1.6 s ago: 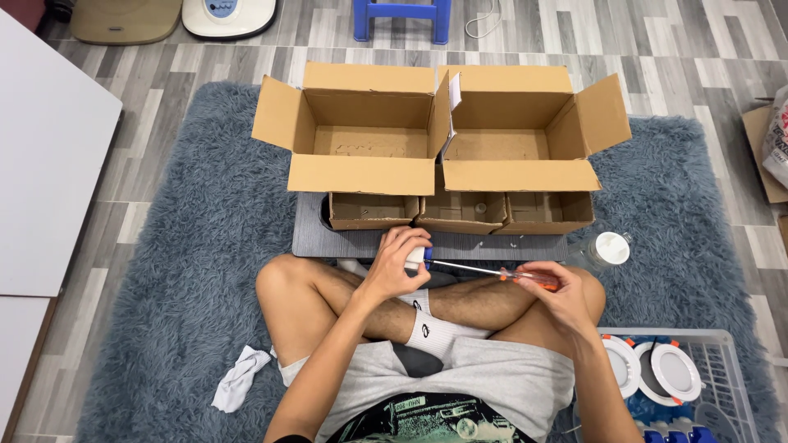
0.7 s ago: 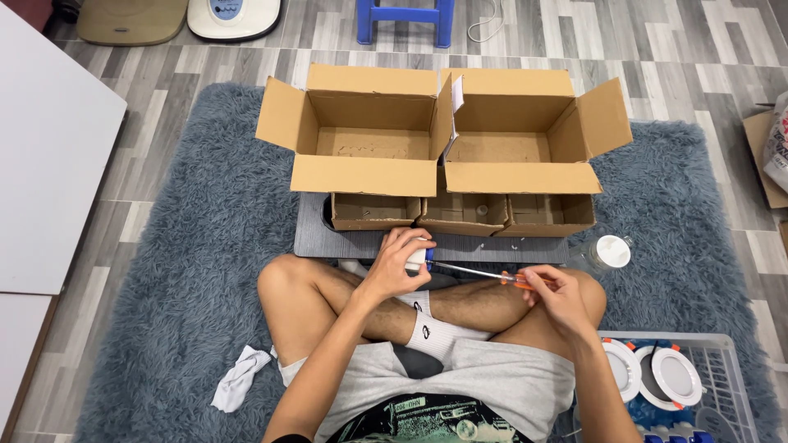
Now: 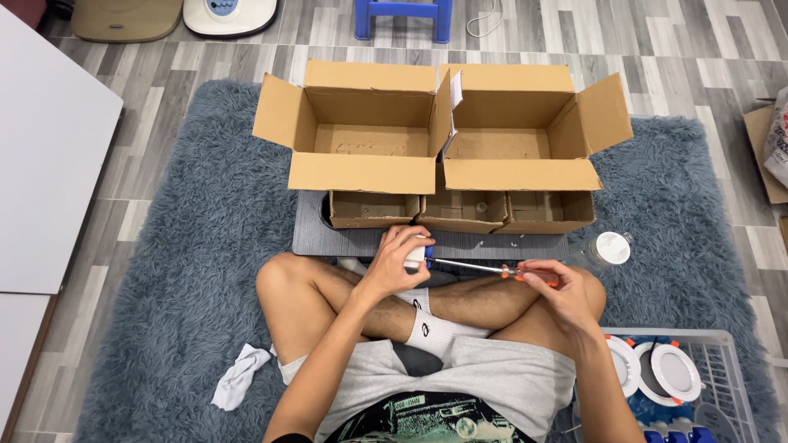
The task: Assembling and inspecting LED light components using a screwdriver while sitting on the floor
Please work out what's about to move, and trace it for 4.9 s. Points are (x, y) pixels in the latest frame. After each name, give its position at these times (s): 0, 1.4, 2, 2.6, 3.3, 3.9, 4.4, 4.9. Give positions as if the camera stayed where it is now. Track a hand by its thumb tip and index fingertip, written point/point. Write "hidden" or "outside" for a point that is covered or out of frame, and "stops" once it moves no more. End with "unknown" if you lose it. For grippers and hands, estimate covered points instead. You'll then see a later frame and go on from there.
left hand: (425, 266)/(433, 243) (425, 266)/(433, 244) (431, 262)/(433, 243) (440, 263)/(441, 255) (379, 209)/(368, 206) (427, 263)/(428, 233) (429, 262)/(430, 243) (428, 263)/(427, 256)
right hand: (525, 276)/(525, 264) (527, 274)/(524, 264) (530, 284)/(531, 275) (533, 286)/(532, 278) (539, 287)/(536, 280) (538, 287)/(534, 272) stops

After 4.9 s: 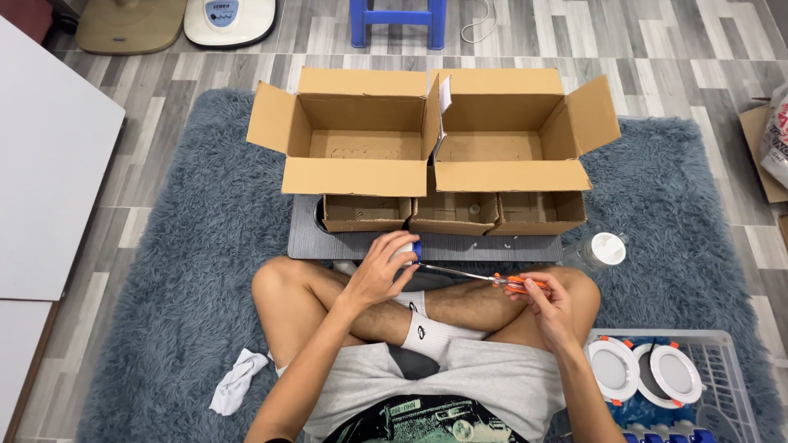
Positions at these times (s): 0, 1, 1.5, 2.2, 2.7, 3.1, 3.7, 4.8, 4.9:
right hand: (530, 281)/(522, 274) (526, 272)/(515, 268) (511, 282)/(507, 270) (513, 279)/(512, 266) (515, 270)/(507, 271) (509, 280)/(508, 273) (508, 281)/(511, 269) (527, 281)/(523, 274) (528, 281)/(524, 274)

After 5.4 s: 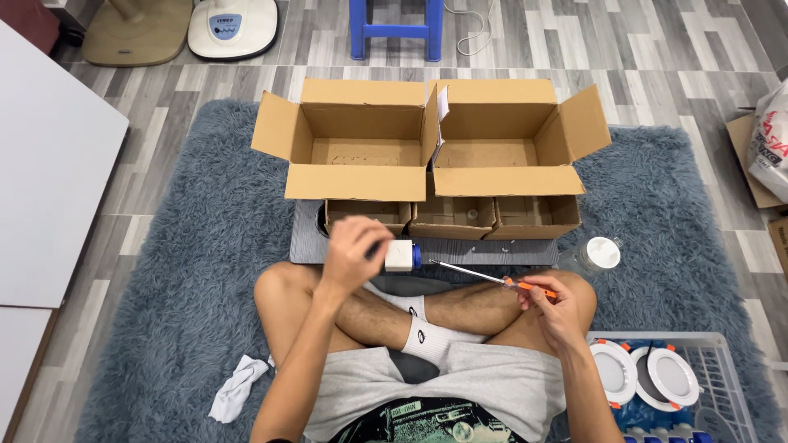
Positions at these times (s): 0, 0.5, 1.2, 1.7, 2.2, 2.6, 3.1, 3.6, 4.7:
left hand: (387, 237)/(389, 237) (414, 267)/(416, 238) (416, 277)/(420, 263) (419, 272)/(417, 266) (417, 270)/(419, 263) stops
right hand: (531, 286)/(526, 277) (535, 283)/(527, 271) (535, 279)/(524, 273) (532, 279)/(522, 274) (531, 283)/(521, 276) (526, 283)/(514, 278) (510, 290)/(508, 278) (511, 286)/(513, 273) (527, 289)/(521, 284)

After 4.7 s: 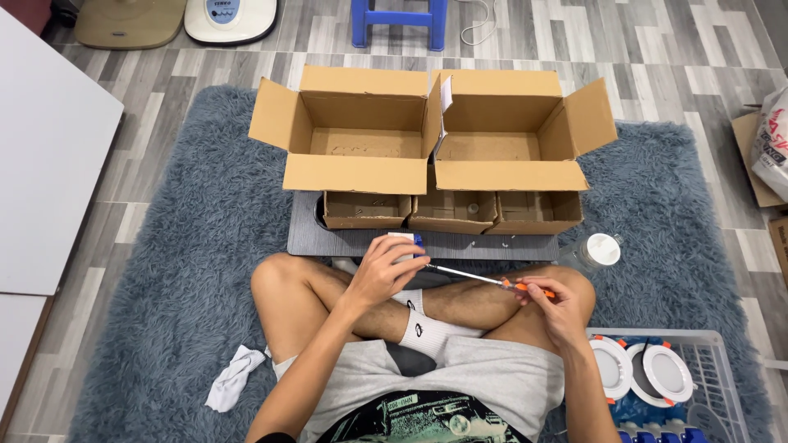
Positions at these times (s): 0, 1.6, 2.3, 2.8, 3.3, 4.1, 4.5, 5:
orange-handled screwdriver: (504, 284) (462, 319) (461, 315) (499, 309) (452, 334) (452, 337) (451, 337) (456, 352)
blue socket with flip lid: (417, 245) (420, 249) (420, 249) (420, 249) (419, 246) (418, 253) (411, 251) (389, 254)
right hand: (529, 286)/(523, 282) (484, 310)/(479, 307) (488, 307)/(483, 305) (486, 313)/(481, 302) (461, 321)/(458, 310) (459, 323)/(458, 310) (459, 322)/(458, 311) (463, 345)/(469, 339)

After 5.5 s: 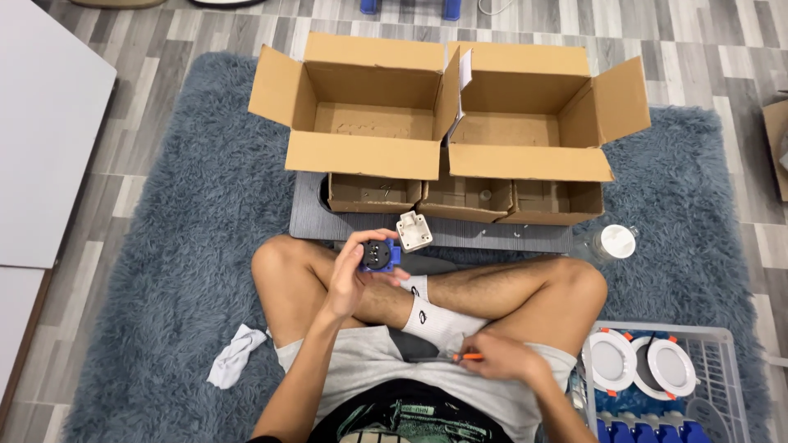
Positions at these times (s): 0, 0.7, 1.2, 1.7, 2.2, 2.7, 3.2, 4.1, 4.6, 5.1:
orange-handled screwdriver: (456, 357) (473, 307) (472, 307) (464, 327) (456, 328) (454, 330) (452, 326) (445, 329) (448, 322) (444, 328)
blue socket with flip lid: (380, 255) (389, 264) (382, 267) (390, 276) (388, 275) (385, 275) (380, 267) stops
left hand: (361, 248)/(379, 235) (370, 248)/(396, 250) (401, 262)/(396, 260) (406, 266)/(400, 271) (405, 264)/(402, 272) (404, 265)/(400, 272) (397, 259)/(396, 259) (396, 257)/(392, 266) stops
right hand: (470, 365)/(468, 358) (481, 324)/(483, 306) (481, 321)/(483, 306) (477, 331)/(461, 338) (468, 339)/(457, 338) (465, 338)/(450, 344) (462, 340)/(454, 335) (451, 341)/(442, 339) (452, 339)/(449, 326) (450, 340)/(444, 331)

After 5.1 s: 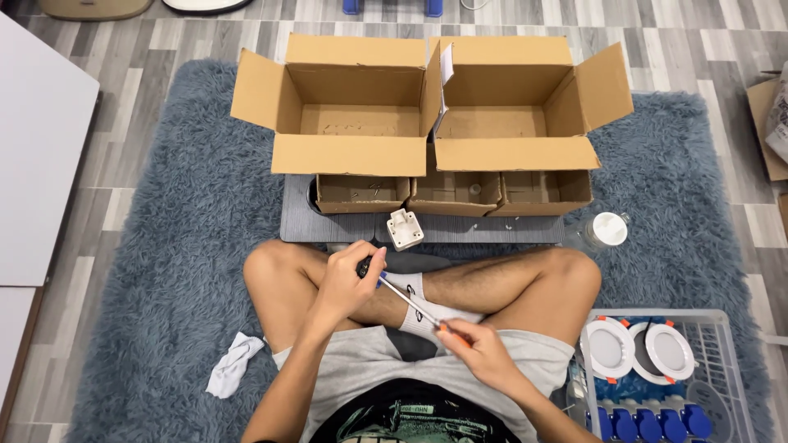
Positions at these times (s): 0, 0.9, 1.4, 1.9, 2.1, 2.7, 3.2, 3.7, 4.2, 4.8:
orange-handled screwdriver: (437, 324) (440, 324) (435, 329) (433, 337) (437, 336) (458, 346) (448, 344) (448, 344) (448, 344) hidden
blue socket with flip lid: (371, 267) (369, 266) (370, 269) (367, 277) (368, 282) (397, 285) (422, 299) (435, 303) (429, 319) (424, 315)
left hand: (382, 253)/(381, 264) (381, 252)/(379, 257) (380, 254)/(377, 265) (378, 263)/(374, 274) (382, 268)/(380, 273) (413, 306)/(410, 274) (416, 282)/(435, 283) (424, 284)/(445, 283) (417, 287)/(437, 301) (412, 285)/(436, 305)
right hand: (444, 335)/(438, 326) (446, 341)/(447, 326) (442, 343)/(437, 334) (440, 349)/(433, 346) (447, 352)/(441, 347) (475, 358)/(474, 346) (445, 324)/(445, 298) (428, 319)/(430, 287) (441, 325)/(440, 300) (436, 335)/(436, 307)

